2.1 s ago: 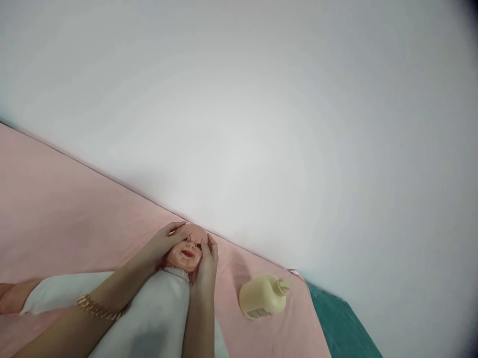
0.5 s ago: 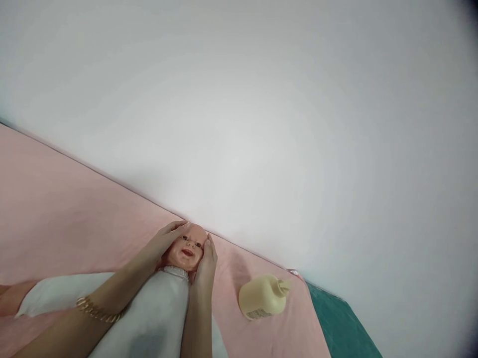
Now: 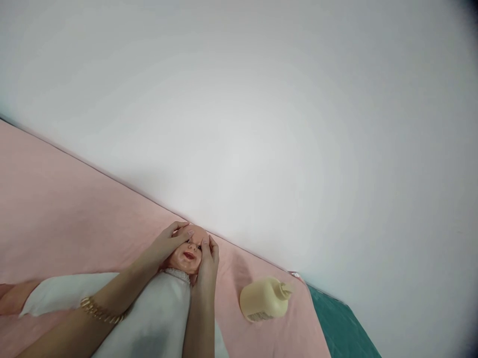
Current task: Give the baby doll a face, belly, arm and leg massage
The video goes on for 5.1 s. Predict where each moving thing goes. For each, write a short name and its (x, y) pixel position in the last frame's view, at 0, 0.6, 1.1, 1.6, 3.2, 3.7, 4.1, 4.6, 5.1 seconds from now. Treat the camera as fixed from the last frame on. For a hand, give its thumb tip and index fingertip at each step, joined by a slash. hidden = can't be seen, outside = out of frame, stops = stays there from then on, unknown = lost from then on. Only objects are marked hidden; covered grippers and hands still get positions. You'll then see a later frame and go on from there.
baby doll in white outfit: (155, 322) (156, 322) (156, 323) (156, 323) (139, 350) (149, 328) (151, 328) (148, 328) (147, 327)
right hand: (205, 237)/(206, 236) (206, 237)/(207, 235) (206, 238)/(207, 236) (208, 237)/(206, 235) (187, 270)/(209, 248) (195, 261)/(209, 245) (201, 260)/(209, 244) (189, 260)/(209, 243) (200, 259)/(210, 243)

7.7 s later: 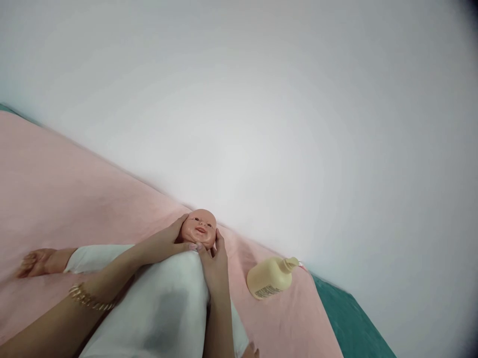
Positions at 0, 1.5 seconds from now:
left hand: (203, 243)/(207, 232) (200, 238)/(196, 216)

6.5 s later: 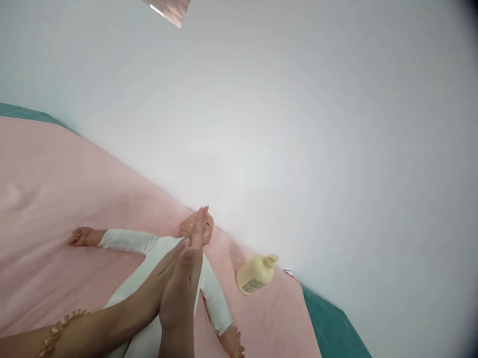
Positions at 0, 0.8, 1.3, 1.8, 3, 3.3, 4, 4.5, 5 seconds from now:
baby doll in white outfit: (163, 271) (163, 271) (163, 259) (167, 270) (165, 275) stops
left hand: (202, 252)/(215, 232) (187, 262)/(199, 223) (172, 223)/(185, 228) unknown
right hand: (203, 240)/(208, 212) (214, 256)/(210, 224) (116, 325)/(136, 269) (178, 275)/(185, 251) (170, 273)/(187, 250) (184, 273)/(198, 257) (182, 279)/(184, 254) (157, 287)/(170, 257) (184, 287)/(202, 261)

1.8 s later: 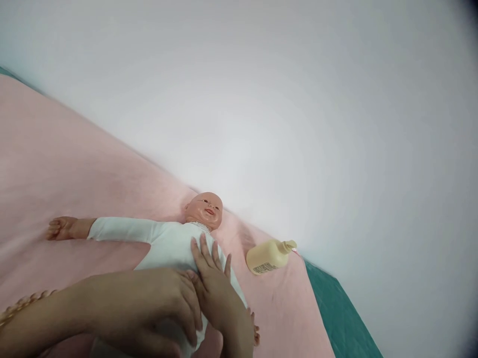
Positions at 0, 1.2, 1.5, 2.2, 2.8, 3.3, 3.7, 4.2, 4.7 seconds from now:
right hand: (188, 269)/(194, 240) (180, 270)/(196, 238) (195, 267)/(209, 244) (195, 277)/(194, 245) (166, 288)/(178, 248) (197, 281)/(213, 248) (202, 278)/(214, 247) (162, 305)/(186, 248) (168, 289)/(177, 248)

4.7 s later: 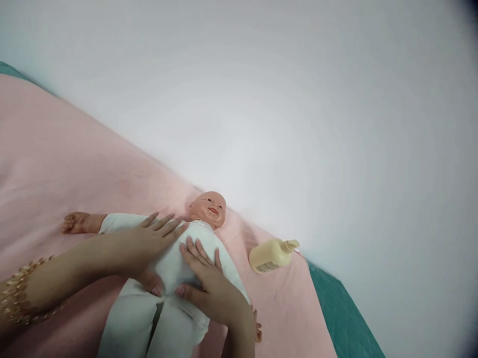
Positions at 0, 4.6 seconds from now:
baby doll in white outfit: (176, 266) (176, 286)
left hand: (153, 293)/(186, 226) (145, 246)/(149, 233)
right hand: (173, 282)/(182, 244) (246, 299)/(252, 275)

